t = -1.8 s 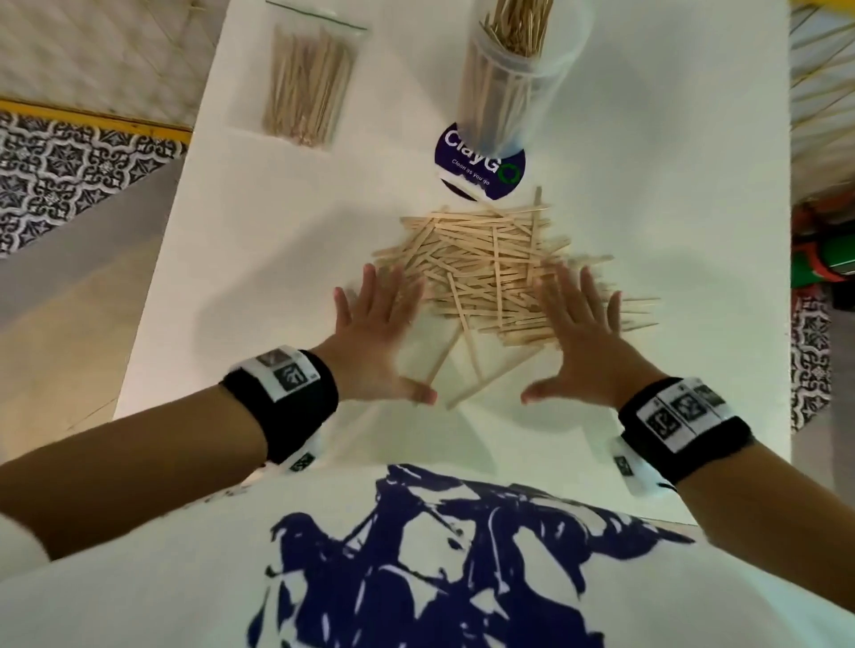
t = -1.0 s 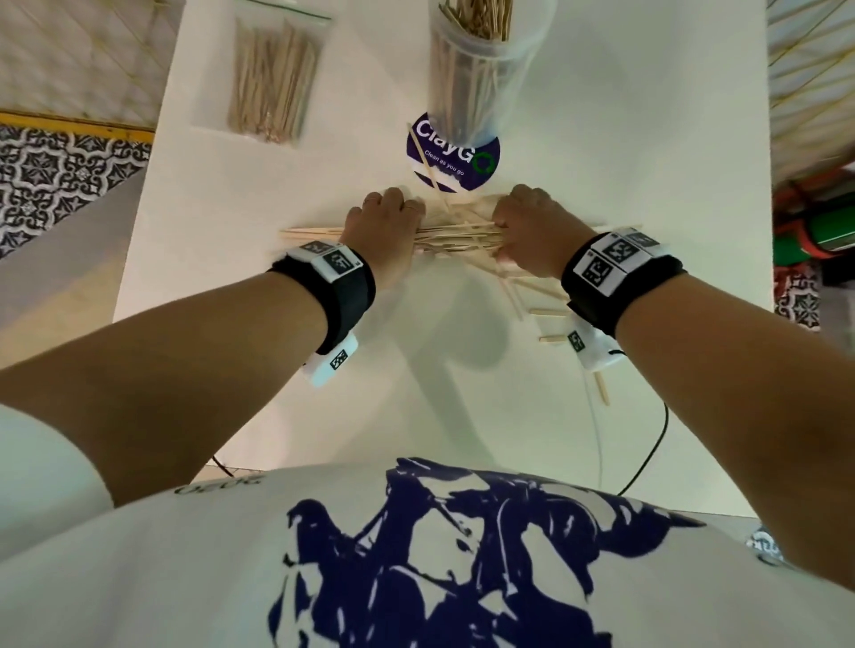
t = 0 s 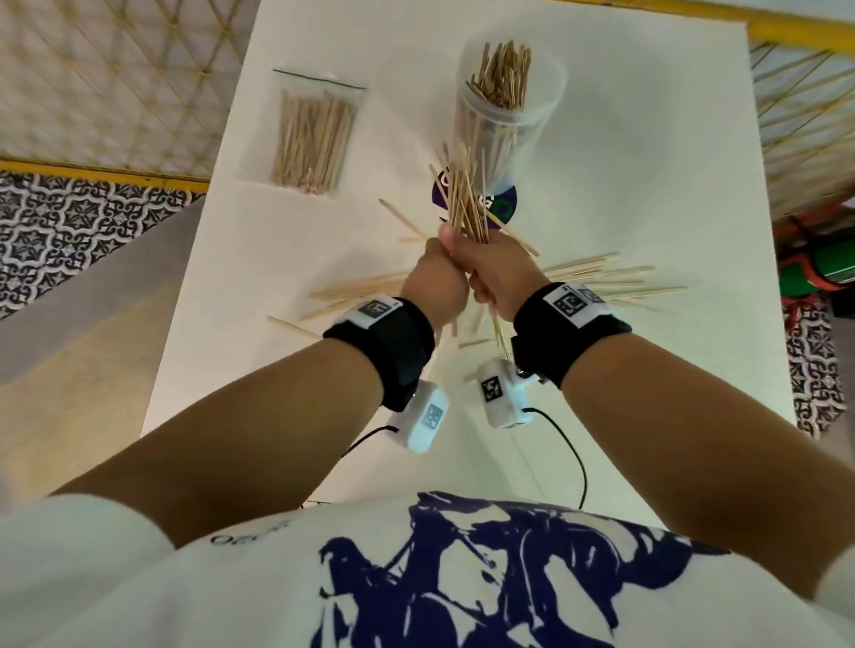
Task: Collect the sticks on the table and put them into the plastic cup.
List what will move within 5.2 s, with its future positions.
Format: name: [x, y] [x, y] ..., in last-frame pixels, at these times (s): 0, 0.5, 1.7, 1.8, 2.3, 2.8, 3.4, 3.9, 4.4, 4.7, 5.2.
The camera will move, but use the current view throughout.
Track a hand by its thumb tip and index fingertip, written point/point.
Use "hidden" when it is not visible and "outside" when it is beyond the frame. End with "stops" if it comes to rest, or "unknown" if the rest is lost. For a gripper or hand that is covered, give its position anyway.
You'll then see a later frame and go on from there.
bunch of wooden sticks: [468, 220] [449, 197] [449, 109] [513, 46] [508, 112] [517, 131] [564, 8] [519, 67] [511, 82] hidden hidden
bunch of wooden sticks: [568, 281] [568, 281] [568, 281] [568, 281] [568, 281] [568, 281] [568, 281] [568, 281] [568, 281] [484, 241] [457, 295]
left hand: [466, 261]/[458, 259] [466, 200]/[430, 209] [471, 111]/[449, 122] [429, 108]/[441, 135] [459, 165]/[491, 158] [476, 155]/[501, 148] [460, 171]/[488, 179] [411, 156]/[424, 166] [447, 230]/[447, 185] [452, 298]/[439, 268] [391, 394]/[369, 290]
right hand: [437, 226]/[454, 249] [442, 241]/[441, 236] [434, 172]/[437, 191] [468, 93]/[468, 124] [455, 77]/[466, 99] [452, 153]/[457, 133] outside/[519, 7] outside/[567, 1] outside [514, 62]/[515, 50] [492, 278]/[494, 261]

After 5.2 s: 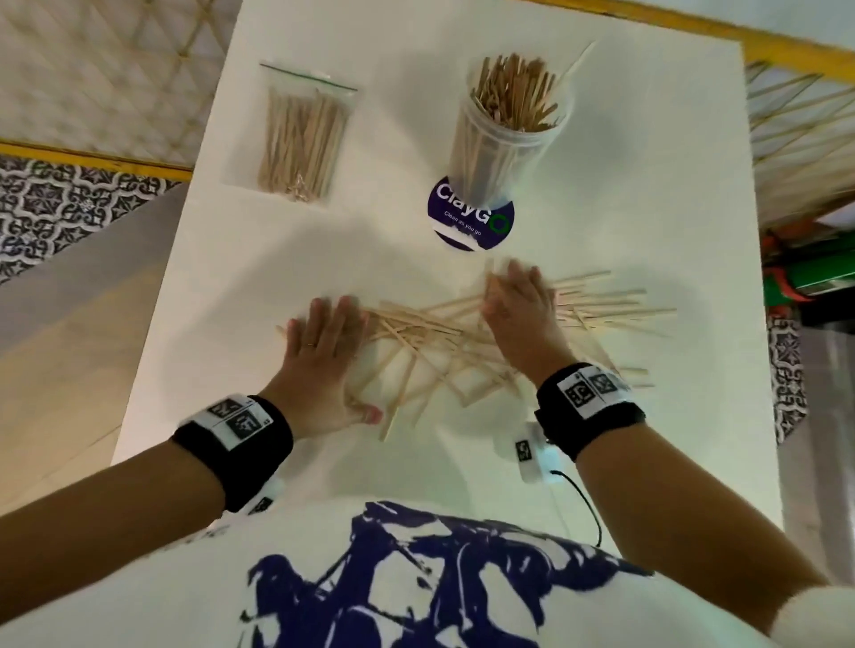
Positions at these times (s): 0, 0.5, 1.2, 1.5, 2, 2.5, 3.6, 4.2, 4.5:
bunch of wooden sticks: [461, 337] [498, 345] [480, 319] [489, 312] [469, 306] [468, 314] [455, 313] [444, 317] [441, 322]
left hand: [382, 417]/[361, 309] [369, 431]/[369, 320] [408, 366]/[407, 303] [408, 342]/[368, 268] [443, 368]/[401, 293] [437, 337]/[414, 264] [452, 338]/[419, 256] [422, 308]/[414, 283] [424, 311]/[421, 285]
right hand: [487, 298]/[488, 278] [576, 391]/[621, 353] [500, 327]/[508, 286] [578, 289]/[614, 255] [483, 276]/[519, 250] [490, 269]/[484, 261] [450, 352]/[470, 261] [464, 315]/[471, 299] [466, 307]/[459, 295]

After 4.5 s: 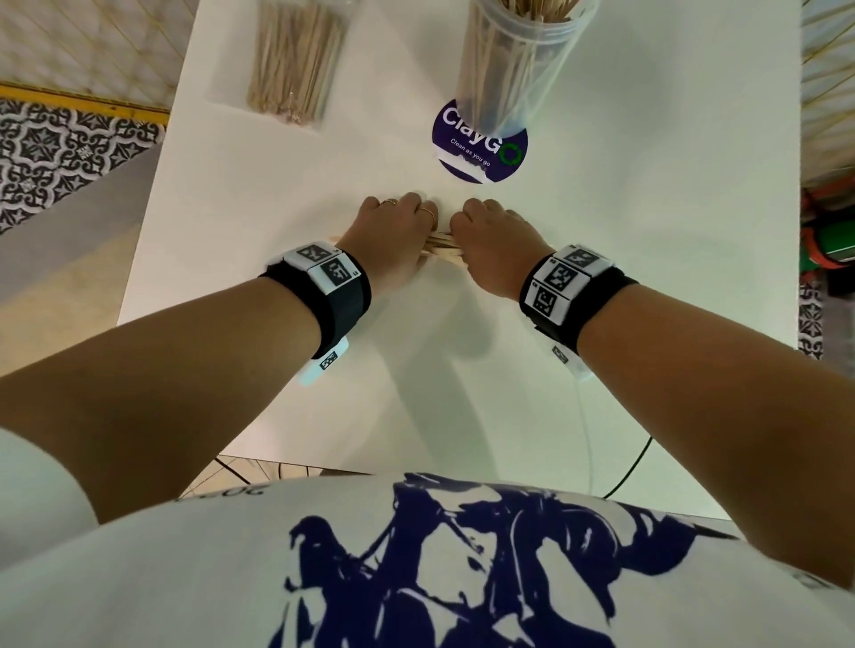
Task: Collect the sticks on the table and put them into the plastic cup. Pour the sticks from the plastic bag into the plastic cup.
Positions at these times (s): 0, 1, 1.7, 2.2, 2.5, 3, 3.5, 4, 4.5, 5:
bunch of wooden sticks: [441, 244] [454, 164] [646, 160] [656, 233] [678, 116] outside outside outside outside outside
single wooden stick: hidden [521, 263] [521, 263] [510, 248] [628, 157] hidden hidden hidden hidden hidden
left hand: [425, 244]/[423, 218] [394, 142]/[382, 146] [538, 158]/[522, 195] [474, 250]/[482, 231] [595, 174]/[591, 190] outside outside [485, 24]/outside [356, 14]/[366, 31] [354, 120]/[317, 67]
right hand: [471, 243]/[464, 231] [497, 200]/[511, 210] [603, 200]/[584, 202] [629, 248]/[617, 253] [623, 119]/[615, 148] outside outside outside outside outside

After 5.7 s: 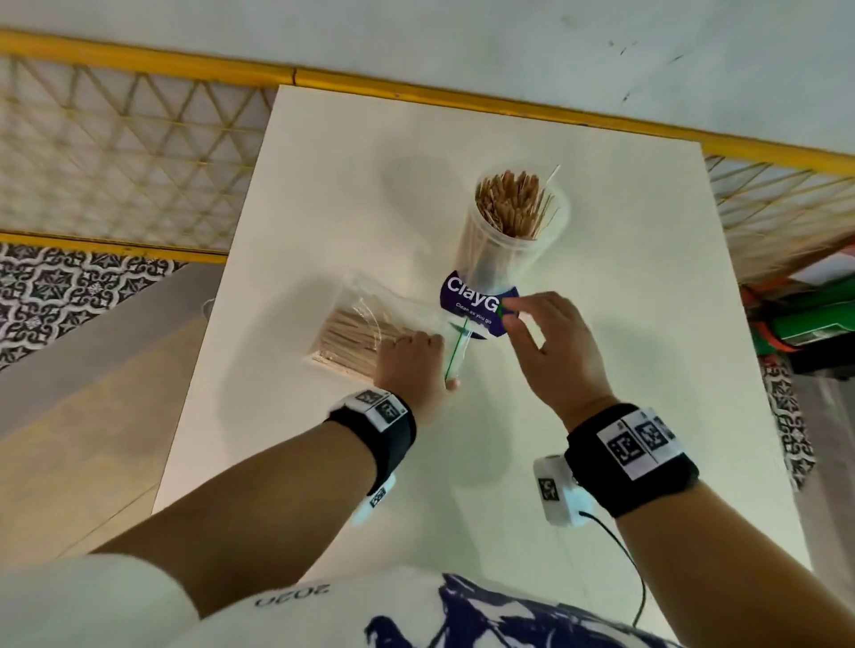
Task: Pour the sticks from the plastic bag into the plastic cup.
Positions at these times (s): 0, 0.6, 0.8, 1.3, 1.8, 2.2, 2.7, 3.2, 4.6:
clear zip bag with green seal: [387, 341] [400, 391] [472, 390] [518, 279] [548, 198] [512, 198] [484, 226] [468, 243] [362, 216]
handful of wooden sticks: [361, 343] [378, 380] [459, 429] [511, 266] [475, 191] [449, 212] [446, 220] [445, 241] [559, 236]
left hand: [456, 378]/[433, 349] [469, 412]/[456, 422] [513, 379]/[501, 396] [384, 281]/[432, 342] [426, 216]/[436, 208] [444, 257]/[449, 208] [452, 262]/[457, 252] [457, 268]/[458, 256] [350, 230]/[333, 203]
right hand: [511, 316]/[506, 306] [494, 389]/[507, 418] [512, 362]/[516, 395] [565, 197]/[570, 221] [698, 259]/[670, 276] [644, 285]/[651, 271] [561, 269]/[550, 212] [527, 291]/[498, 241] [592, 259]/[567, 250]

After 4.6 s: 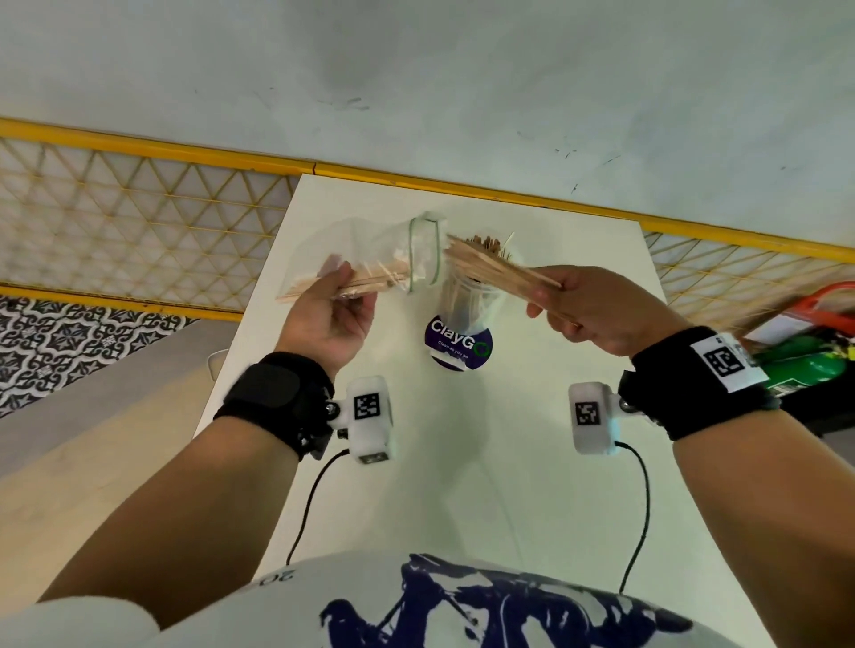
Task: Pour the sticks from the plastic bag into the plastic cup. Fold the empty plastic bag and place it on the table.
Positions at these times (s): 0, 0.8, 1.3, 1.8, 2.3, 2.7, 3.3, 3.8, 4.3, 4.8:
clear zip bag with green seal: [363, 261] [327, 281] [339, 285] [349, 276] [392, 264] [396, 269] [432, 312] [340, 301] [343, 302] [371, 287]
handful of wooden sticks: [505, 274] [503, 250] [466, 266] hidden hidden hidden hidden hidden hidden hidden
small handful of wooden sticks: [345, 282] [312, 300] [322, 304] [335, 296] [367, 275] [379, 281] [411, 328] [523, 251] [463, 257] hidden
left hand: [354, 268]/[342, 251] [318, 283]/[310, 267] [328, 284]/[325, 272] [345, 287]/[339, 260] [396, 312]/[383, 255] [413, 318]/[398, 276] [349, 260]/[376, 294] [284, 276]/[302, 283] [294, 283]/[314, 287] [316, 259]/[338, 265]
right hand: [528, 290]/[510, 283] [502, 233]/[515, 231] [462, 237]/[475, 247] [471, 263]/[476, 245] [418, 301]/[409, 284] [419, 305]/[409, 285] [465, 317]/[451, 309] [539, 217]/[539, 226] [461, 266]/[470, 247] [471, 248]/[476, 247]

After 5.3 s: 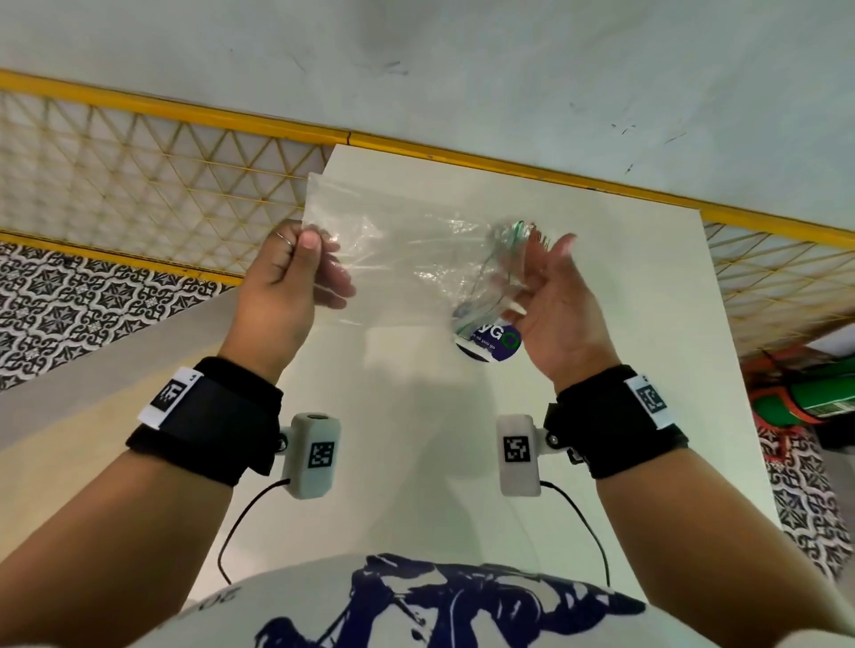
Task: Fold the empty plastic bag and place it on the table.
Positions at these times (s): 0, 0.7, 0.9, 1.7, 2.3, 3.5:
clear zip bag with green seal: [412, 261] [414, 376] [400, 405] [421, 468] [408, 467] [365, 303]
left hand: [305, 229]/[334, 248] [368, 412]/[369, 361] [403, 493]/[399, 434] [411, 438]/[414, 399] [384, 520]/[393, 405] [340, 374]/[332, 323]
right hand: [556, 237]/[506, 241] [471, 383]/[473, 377] [457, 388]/[472, 377] [464, 433]/[439, 400] [446, 487]/[461, 398] [380, 359]/[404, 291]

